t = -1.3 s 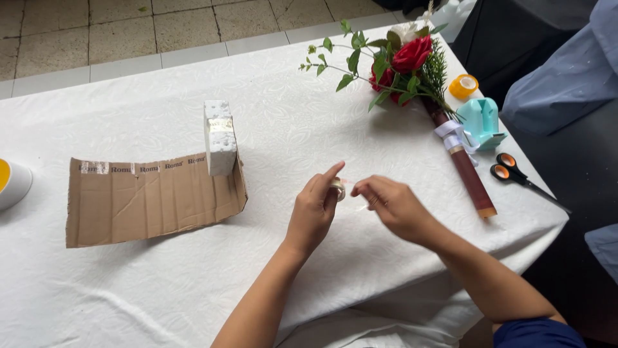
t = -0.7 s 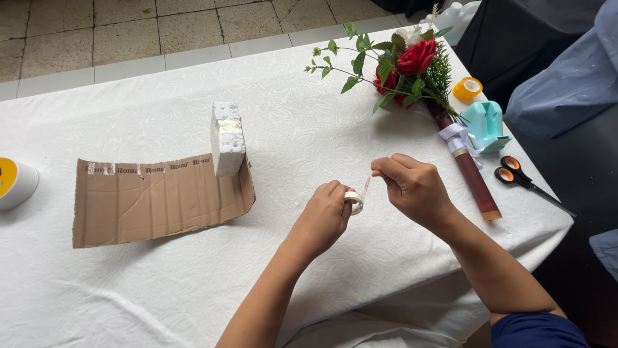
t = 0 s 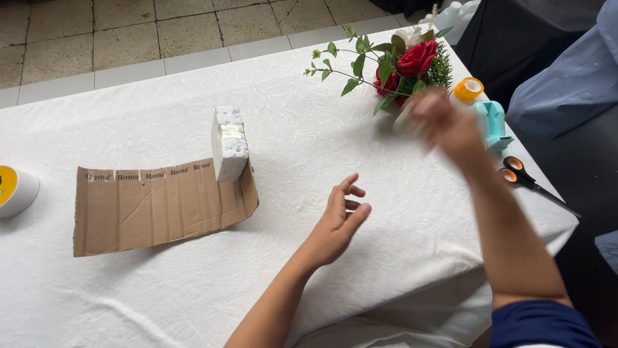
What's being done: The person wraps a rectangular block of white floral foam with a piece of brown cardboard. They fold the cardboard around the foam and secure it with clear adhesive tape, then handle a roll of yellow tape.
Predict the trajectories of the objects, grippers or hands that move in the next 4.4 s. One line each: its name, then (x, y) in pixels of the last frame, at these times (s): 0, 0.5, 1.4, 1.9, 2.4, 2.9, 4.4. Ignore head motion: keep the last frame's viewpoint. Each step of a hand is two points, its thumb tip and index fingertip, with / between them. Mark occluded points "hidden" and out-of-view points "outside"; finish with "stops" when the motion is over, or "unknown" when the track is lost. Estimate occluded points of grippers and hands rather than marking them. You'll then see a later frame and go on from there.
clear tape roll with white core: (404, 118) (453, 81) (459, 83) (459, 83) (502, 60) hidden hidden
yellow tape roll: (471, 88) (474, 85) (476, 82) (377, 216) (373, 214) (365, 193) (335, 173)
left hand: (366, 209)/(357, 180) (365, 232)/(371, 218) (367, 230)/(367, 222) (373, 215)/(377, 201) (374, 214)/(372, 214) (363, 204)/(366, 194) (330, 176)/(327, 163)
right hand: (426, 122)/(413, 116) (454, 89)/(452, 71) (475, 84)/(482, 77) (398, 198)/(379, 181) (546, 26)/(540, 31) (471, 54)/(463, 52) (358, 168)/(338, 179)

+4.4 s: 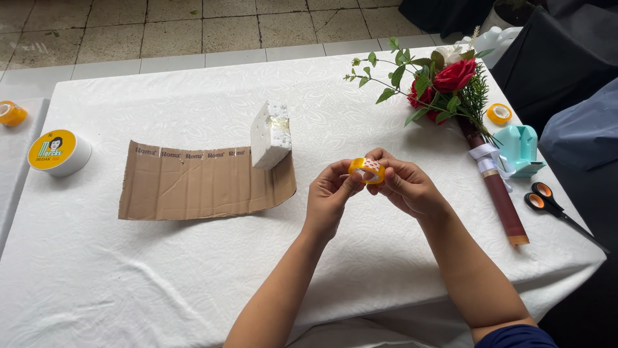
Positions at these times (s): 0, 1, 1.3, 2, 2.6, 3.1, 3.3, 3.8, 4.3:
yellow tape roll: (367, 171) (362, 180) (369, 180) (351, 169) (350, 169) (350, 167) (356, 168) (350, 187) (357, 201)
left hand: (361, 174)/(359, 162) (365, 182)/(365, 171) (366, 182)/(362, 172) (359, 183)/(349, 180) (358, 183)/(349, 180) (357, 181)/(349, 178) (363, 189)/(351, 166) (351, 175)/(353, 169) (361, 188)/(366, 187)
right hand: (389, 169)/(368, 178) (369, 176)/(367, 186) (380, 174)/(371, 184) (357, 187)/(369, 162) (356, 186)/(369, 163) (356, 184)/(366, 163) (359, 183)/(371, 159) (361, 192)/(355, 173) (369, 195)/(362, 193)

